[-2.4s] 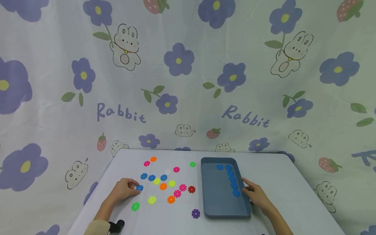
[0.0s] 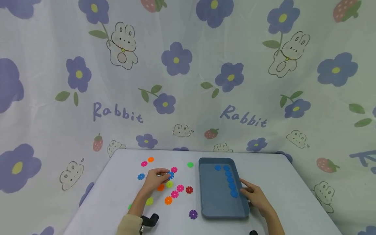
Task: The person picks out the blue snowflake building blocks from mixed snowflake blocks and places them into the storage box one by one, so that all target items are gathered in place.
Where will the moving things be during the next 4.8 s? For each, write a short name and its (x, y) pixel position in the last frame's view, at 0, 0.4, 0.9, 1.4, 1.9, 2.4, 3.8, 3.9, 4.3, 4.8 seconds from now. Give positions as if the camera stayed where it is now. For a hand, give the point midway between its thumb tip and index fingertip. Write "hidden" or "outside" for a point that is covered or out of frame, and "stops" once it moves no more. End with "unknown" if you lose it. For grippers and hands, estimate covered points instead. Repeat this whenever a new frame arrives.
blue snowflake block: (171, 176) (185, 174) (201, 173) (212, 171) (219, 169) (221, 169) (220, 174) stops
left hand: (165, 175) (180, 174) (197, 171) (207, 170) (215, 168) (216, 169) (216, 175) stops

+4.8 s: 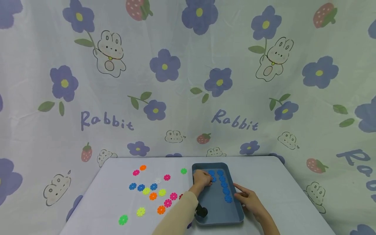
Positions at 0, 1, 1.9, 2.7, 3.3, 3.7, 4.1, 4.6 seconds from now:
left hand: (209, 181) (209, 180) (188, 168) (139, 178) (122, 184) (126, 185) (129, 188) (129, 187)

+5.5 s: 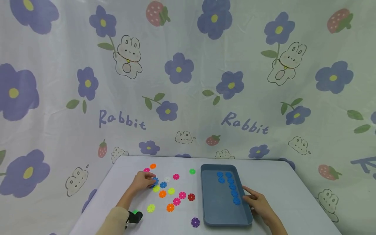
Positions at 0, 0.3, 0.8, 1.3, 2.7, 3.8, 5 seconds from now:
blue snowflake block: (155, 181) (163, 181) (175, 181) (187, 179) (210, 180) (222, 183) (224, 187)
left hand: (151, 182) (158, 182) (171, 181) (183, 180) (207, 179) (219, 182) (220, 188)

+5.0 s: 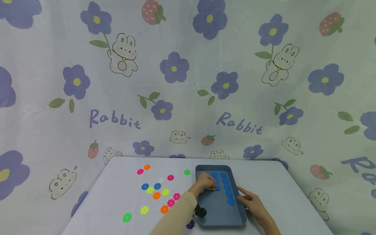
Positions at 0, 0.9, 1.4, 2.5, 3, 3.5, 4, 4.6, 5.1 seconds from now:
left hand: (214, 188) (214, 189) (215, 187) (181, 176) (162, 178) (144, 181) (139, 186) stops

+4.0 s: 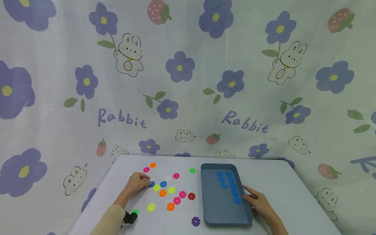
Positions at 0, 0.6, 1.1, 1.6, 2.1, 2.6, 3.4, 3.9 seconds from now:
blue snowflake block: (152, 184) (152, 183) (152, 181) (164, 179) (174, 180) (185, 179) (204, 178) (213, 178)
left hand: (145, 183) (146, 185) (146, 183) (158, 180) (168, 180) (180, 179) (198, 177) (209, 177)

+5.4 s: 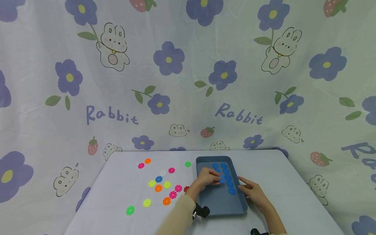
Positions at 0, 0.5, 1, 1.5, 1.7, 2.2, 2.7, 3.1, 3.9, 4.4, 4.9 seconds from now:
left hand: (217, 180) (218, 184) (217, 185) (216, 185) (216, 186) (216, 187) (216, 187) (216, 187) (198, 173) (186, 173) (172, 175)

